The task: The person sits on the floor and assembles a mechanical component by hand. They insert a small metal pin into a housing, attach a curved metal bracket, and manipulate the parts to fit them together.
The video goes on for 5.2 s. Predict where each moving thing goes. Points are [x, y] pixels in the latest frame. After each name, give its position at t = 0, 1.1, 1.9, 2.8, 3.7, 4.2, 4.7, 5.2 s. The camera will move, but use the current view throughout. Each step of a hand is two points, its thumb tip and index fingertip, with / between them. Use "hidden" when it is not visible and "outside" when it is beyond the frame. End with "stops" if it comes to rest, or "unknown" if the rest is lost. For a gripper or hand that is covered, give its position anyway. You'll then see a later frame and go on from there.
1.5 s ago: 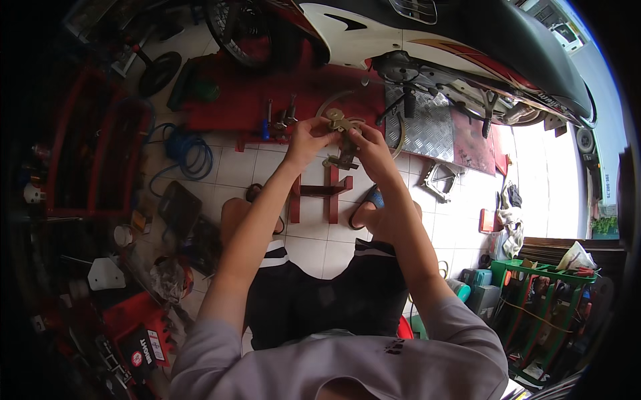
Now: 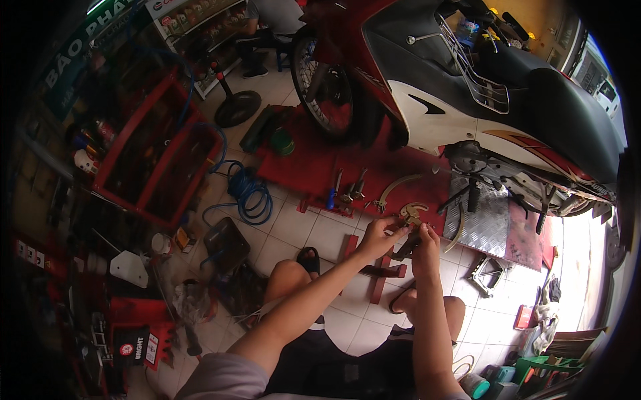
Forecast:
left hand: [407, 233]/[405, 225] [406, 228]/[405, 222] stops

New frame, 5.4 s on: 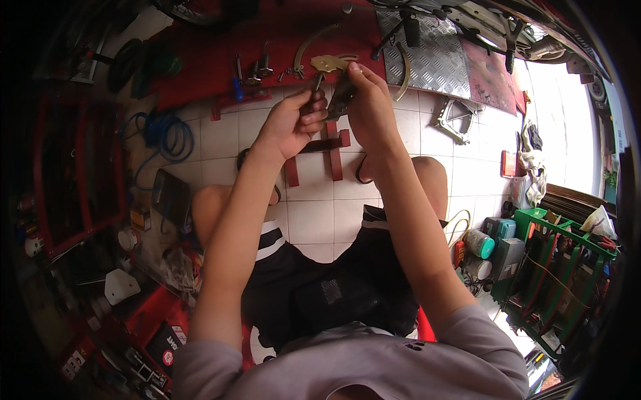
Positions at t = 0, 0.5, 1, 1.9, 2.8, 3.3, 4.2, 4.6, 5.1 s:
brass-coloured metal bracket assembly: [340, 91] [341, 92] [342, 89] [359, 84] [335, 79] [433, 92] [415, 88] [388, 84] [376, 80]
metal T-handle screw: hidden hidden hidden hidden hidden hidden [312, 57] [326, 78] [324, 79]
left hand: [310, 89]/[319, 95] [311, 86]/[318, 89] [314, 87]/[322, 89] [329, 102]/[326, 93] [312, 79]/[332, 91] [321, 117]/[315, 122] [312, 57]/[313, 55] [313, 89]/[313, 76] [310, 88]/[313, 76]
right hand: [354, 62]/[338, 68] [353, 64]/[336, 69] [357, 63]/[339, 64] [391, 62]/[374, 61] [342, 79]/[340, 56] [449, 91]/[437, 83] [434, 77]/[428, 73] [405, 66]/[399, 63] [388, 61]/[381, 62]

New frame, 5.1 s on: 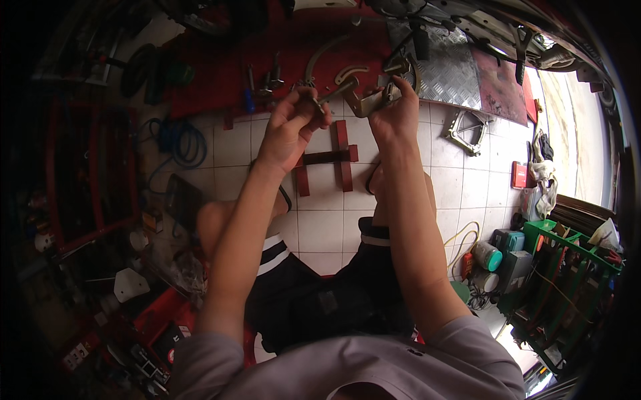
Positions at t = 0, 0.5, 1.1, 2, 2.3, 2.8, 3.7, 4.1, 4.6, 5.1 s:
brass-coloured metal bracket assembly: [382, 95] [393, 96] [395, 94] [391, 98] [392, 97] [392, 96] [397, 91] [396, 94] [389, 97] [381, 101]
left hand: [315, 107]/[318, 94] [315, 105]/[318, 95] [322, 105]/[336, 102] [324, 108]/[315, 85] [325, 109]/[320, 82] [330, 107]/[330, 102] [329, 113]/[335, 111] [329, 117]/[320, 93] [322, 113]/[321, 89] [319, 112]/[311, 87]
right hand: [394, 76]/[387, 77] [408, 76]/[414, 73] [412, 74]/[418, 74] [406, 76]/[411, 78] [406, 78]/[409, 78] [407, 76]/[411, 76] [394, 88]/[410, 65] [409, 74]/[416, 72] [404, 77]/[407, 78] [393, 82]/[393, 80]

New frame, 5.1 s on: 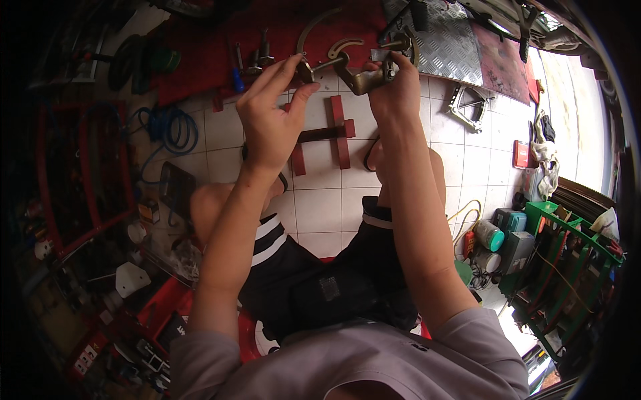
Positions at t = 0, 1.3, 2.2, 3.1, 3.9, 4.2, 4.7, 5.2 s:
brass-coloured metal bracket assembly: [379, 73] [383, 72] [393, 72] [371, 69] [383, 66] [384, 64] [378, 59] [377, 63]
metal T-handle screw: [319, 67] [321, 67] [328, 68] [302, 68] [315, 78] [317, 79] [304, 83] [313, 80]
left hand: [311, 85]/[300, 58] [315, 85]/[307, 57] [324, 85]/[311, 60] [263, 155]/[266, 160] [260, 68]/[281, 87] [293, 78]/[315, 94] [282, 85]/[304, 99] [241, 80]/[271, 83]
right hand: [392, 53]/[391, 51] [396, 54]/[395, 54] [416, 51]/[408, 50] [407, 36]/[399, 36] [410, 40]/[398, 36] [414, 40]/[398, 39] [404, 38]/[386, 37] [407, 39]/[390, 36]

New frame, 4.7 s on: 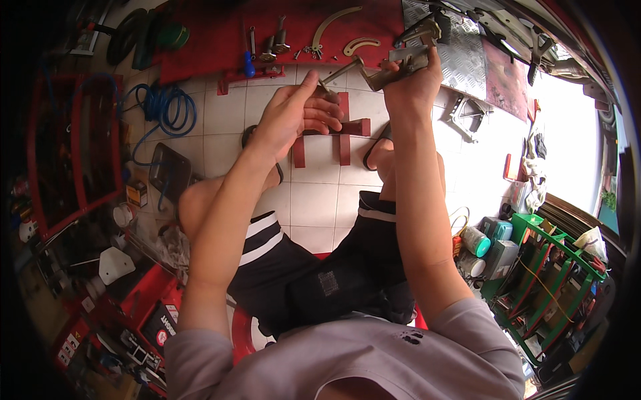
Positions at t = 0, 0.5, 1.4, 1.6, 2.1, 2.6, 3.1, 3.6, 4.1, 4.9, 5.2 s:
metal T-handle screw: [335, 76] [337, 75] [342, 77] [341, 75] [343, 77] [346, 77] [345, 77] [343, 79] [345, 80] [349, 76] [351, 74]
left hand: [315, 75]/[332, 92] [273, 63]/[302, 71] [335, 86]/[336, 83] [341, 88]/[333, 76] [343, 88]/[340, 81] [347, 92]/[337, 76] [345, 93]/[342, 82] [353, 90]/[345, 88] [339, 84]/[342, 93] [347, 80]/[347, 85] [345, 79]/[346, 76]
right hand: [432, 49]/[416, 45] [434, 51]/[419, 45] [435, 53]/[421, 46] [436, 53]/[422, 46] [437, 54]/[423, 48] [438, 54]/[423, 48] [436, 53]/[423, 47] [436, 53]/[422, 47] [438, 54]/[424, 46] [443, 56]/[428, 49] [443, 57]/[429, 49]

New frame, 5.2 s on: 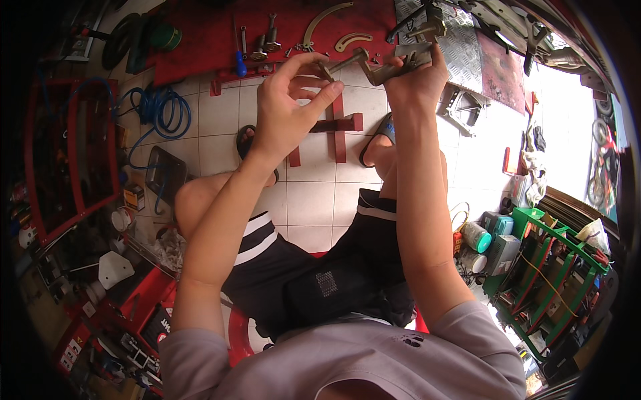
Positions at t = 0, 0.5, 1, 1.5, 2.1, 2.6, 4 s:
left hand: [332, 70]/[333, 68] [336, 85]/[334, 78] [333, 74]/[341, 89] [331, 73]/[336, 79] [328, 75]/[327, 74] [332, 66]/[334, 66] [329, 71]/[323, 57]
right hand: [435, 46]/[420, 39] [435, 46]/[420, 40] [419, 35]/[414, 36] [401, 36]/[403, 33] [407, 37]/[408, 38] [419, 39]/[419, 41] [420, 41]/[418, 43]

